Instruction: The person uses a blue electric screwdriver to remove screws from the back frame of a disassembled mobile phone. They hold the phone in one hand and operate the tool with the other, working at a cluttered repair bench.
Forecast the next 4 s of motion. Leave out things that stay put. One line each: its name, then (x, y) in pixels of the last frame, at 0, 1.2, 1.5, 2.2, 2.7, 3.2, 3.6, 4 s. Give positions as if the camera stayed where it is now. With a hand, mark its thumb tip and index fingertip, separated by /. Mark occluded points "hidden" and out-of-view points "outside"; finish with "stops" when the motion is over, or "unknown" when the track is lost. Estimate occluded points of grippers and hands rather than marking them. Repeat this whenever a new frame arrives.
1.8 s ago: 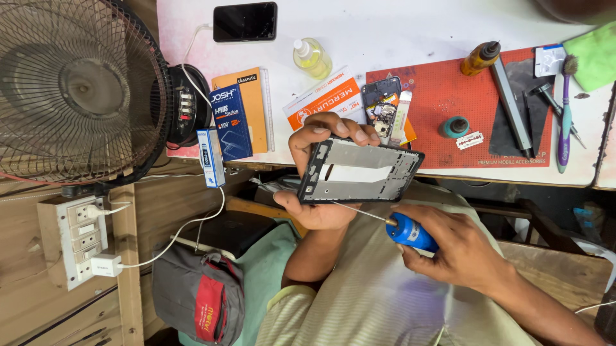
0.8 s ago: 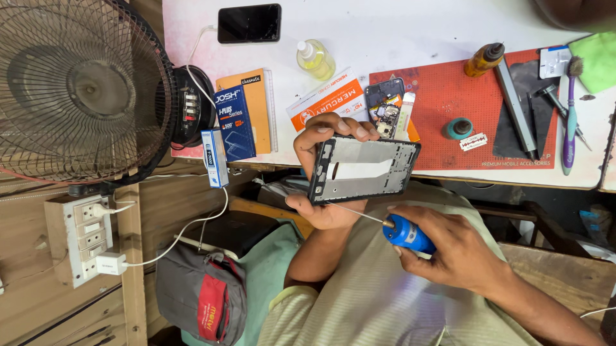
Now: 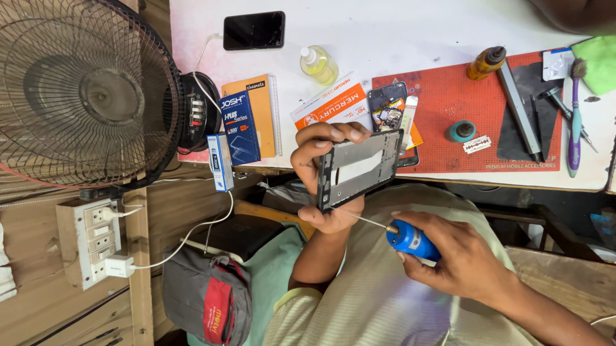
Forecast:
black and silver phone frame: (360, 170) (370, 181) (372, 180) (370, 179) (373, 182) (373, 182) (368, 177) (364, 180)
blue electric screwdriver: (412, 240) (410, 237) (408, 235) (409, 235) (407, 239) (405, 239) (403, 236) (427, 240)
left hand: (301, 216)/(326, 146) (287, 205)/(341, 154) (292, 206)/(342, 152) (290, 205)/(338, 150) (295, 208)/(343, 154) (295, 209)/(342, 154) (292, 203)/(339, 150) (277, 196)/(333, 152)
right hand: (405, 258)/(400, 215) (403, 250)/(401, 212) (402, 251)/(399, 212) (402, 252)/(398, 214) (399, 258)/(406, 218) (398, 257)/(404, 217) (397, 254)/(403, 214) (418, 260)/(427, 217)

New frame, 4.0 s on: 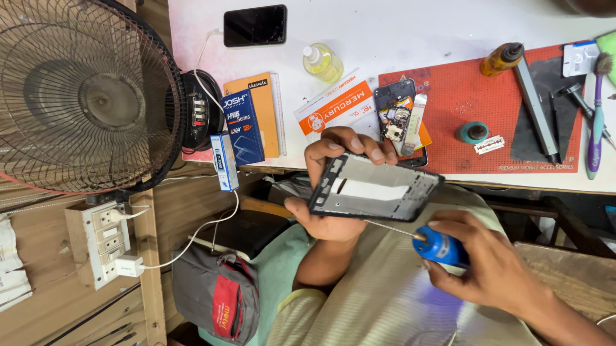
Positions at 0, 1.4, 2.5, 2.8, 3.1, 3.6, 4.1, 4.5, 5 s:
black and silver phone frame: (374, 189) (334, 196) (332, 198) (333, 200) (330, 202) (326, 200) (324, 197) (328, 194) (328, 194)
blue electric screwdriver: (439, 247) (469, 264) (466, 264) (460, 264) (454, 264) (457, 263) (465, 264) (458, 260) (450, 259)
left hand: (284, 206)/(341, 159) (227, 207)/(266, 170) (227, 203)/(260, 171) (229, 209)/(258, 176) (228, 217)/(252, 181) (224, 216)/(248, 181) (223, 213)/(247, 177) (226, 210)/(251, 171) (228, 208)/(255, 170)
right hand: (429, 267)/(439, 224) (458, 280)/(474, 245) (459, 283)/(469, 247) (456, 283)/(464, 246) (449, 281)/(455, 245) (452, 283)/(459, 244) (458, 281)/(466, 243) (452, 278)/(459, 241) (444, 275)/(451, 240)

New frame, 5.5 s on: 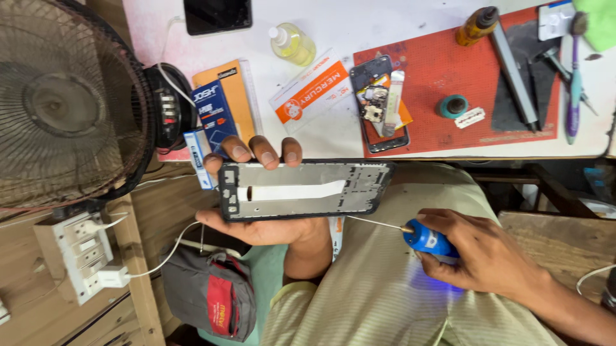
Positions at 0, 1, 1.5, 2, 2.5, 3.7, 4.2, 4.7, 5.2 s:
black and silver phone frame: (303, 190) (304, 130) (297, 172) (303, 180) (303, 179) (301, 202) (303, 199) (311, 205) (317, 206)
blue electric screwdriver: (429, 239) (420, 207) (420, 225) (419, 229) (415, 227) (415, 233) (411, 229) (409, 235) (406, 236)
left hand: (197, 218)/(222, 173) (210, 151)/(238, 85) (198, 196)/(222, 134) (196, 205)/(226, 145) (200, 202)/(228, 143) (210, 215)/(248, 155) (210, 215)/(246, 155) (213, 222)/(253, 163) (215, 223)/(254, 163)
right hand: (425, 256)/(426, 219) (419, 219)/(411, 195) (421, 244)/(411, 213) (420, 250)/(409, 216) (416, 249)/(405, 215) (416, 251)/(406, 219) (415, 251)/(397, 215) (409, 255)/(395, 218) (407, 256)/(393, 218)

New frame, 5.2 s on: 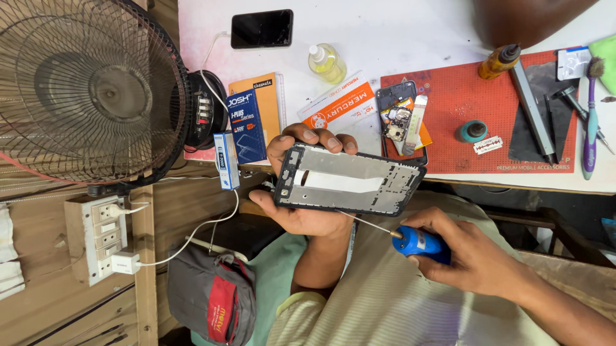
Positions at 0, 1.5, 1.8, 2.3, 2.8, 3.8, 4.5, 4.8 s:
black and silver phone frame: (348, 182) (292, 135) (320, 107) (332, 103) stops
blue electric screwdriver: (419, 243) (460, 223) (447, 216) (443, 213) (438, 226) (443, 258) (428, 231) (436, 219)
left hand: (249, 197)/(293, 146) (241, 154)/(245, 122) (275, 126)/(272, 101) (310, 118)/(301, 105) (447, 170)/(444, 174) (474, 213)/(462, 213) (428, 176)/(427, 181) (436, 195)/(436, 164)
right hand: (418, 263)/(407, 225) (461, 211)/(458, 190) (446, 203)/(442, 183) (460, 190)/(446, 173) (461, 184)/(455, 164) (553, 136)/(546, 146) (610, 240)/(614, 237) (507, 181)/(532, 155)

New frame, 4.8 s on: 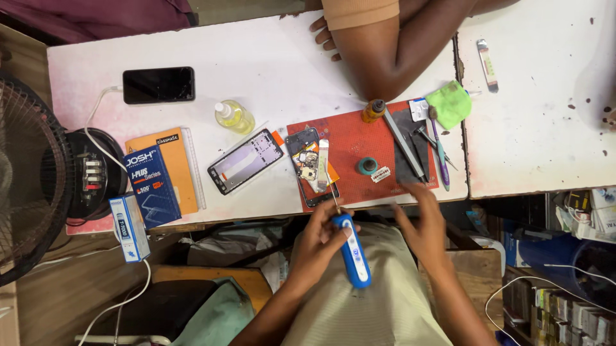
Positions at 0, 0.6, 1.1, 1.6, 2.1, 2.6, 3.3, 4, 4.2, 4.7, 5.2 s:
black and silver phone frame: (245, 161) (245, 161) (245, 161) (255, 171) (311, 215) (352, 262) (357, 265) (354, 263) (350, 262) (306, 270) (292, 287)
blue electric screwdriver: (352, 250) (369, 165) (364, 164) stops
teal bottle with black nozzle: (367, 165) (419, 181) (424, 190) (418, 187) (430, 200) (463, 203) (445, 222) (449, 201) (441, 182) (345, 143) (322, 128)
left hand: (348, 230)/(343, 203) (373, 144)/(349, 126) (311, 142)/(296, 130) (280, 166)/(266, 134) (301, 188)/(295, 168) (341, 229)/(329, 207) (350, 239)/(347, 211) (350, 236)/(347, 209) (343, 235)/(338, 210) (291, 240)/(287, 217) (282, 244)/(288, 225)
right hand: (395, 208)/(406, 186) (416, 190)/(431, 173) (426, 191)/(430, 170) (423, 191)/(415, 177) (428, 210)/(430, 189) (482, 218)/(462, 191) (437, 246)/(469, 208) (461, 218)/(469, 187) (459, 188)/(451, 172) (341, 149)/(356, 126) (339, 144)/(350, 118)

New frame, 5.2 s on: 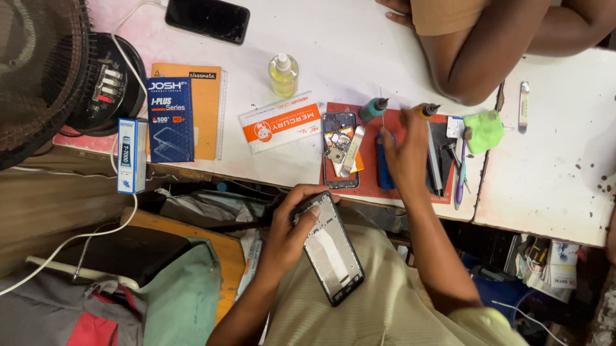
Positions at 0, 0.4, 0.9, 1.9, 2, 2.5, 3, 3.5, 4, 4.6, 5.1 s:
black and silver phone frame: (328, 248) (329, 239) (296, 248) (290, 230) (290, 231) (296, 235) (293, 234) (289, 228) (292, 226) (298, 222) (306, 209)
blue electric screwdriver: (385, 161) (398, 159) (426, 233) (434, 225) (435, 226) (435, 229) (429, 227) (427, 223) (419, 223) (403, 226) (386, 222)
left hand: (316, 208)/(325, 192) (301, 188)/(330, 182) (348, 192)/(343, 219) (375, 199)/(359, 208) (376, 200)/(361, 209) (376, 196)/(353, 205) (375, 198)/(348, 208) (373, 203)/(348, 209) (378, 205)/(357, 212) (385, 202)/(363, 210) (388, 187)/(361, 191)
right hand: (379, 133)/(399, 111) (391, 153)/(404, 140) (439, 212)/(414, 207) (432, 233)/(428, 204) (434, 233)/(432, 205) (438, 237)/(437, 204) (431, 234)/(427, 203) (429, 231)/(421, 202) (422, 234)/(414, 205) (405, 237)/(397, 208) (388, 234)/(383, 204)

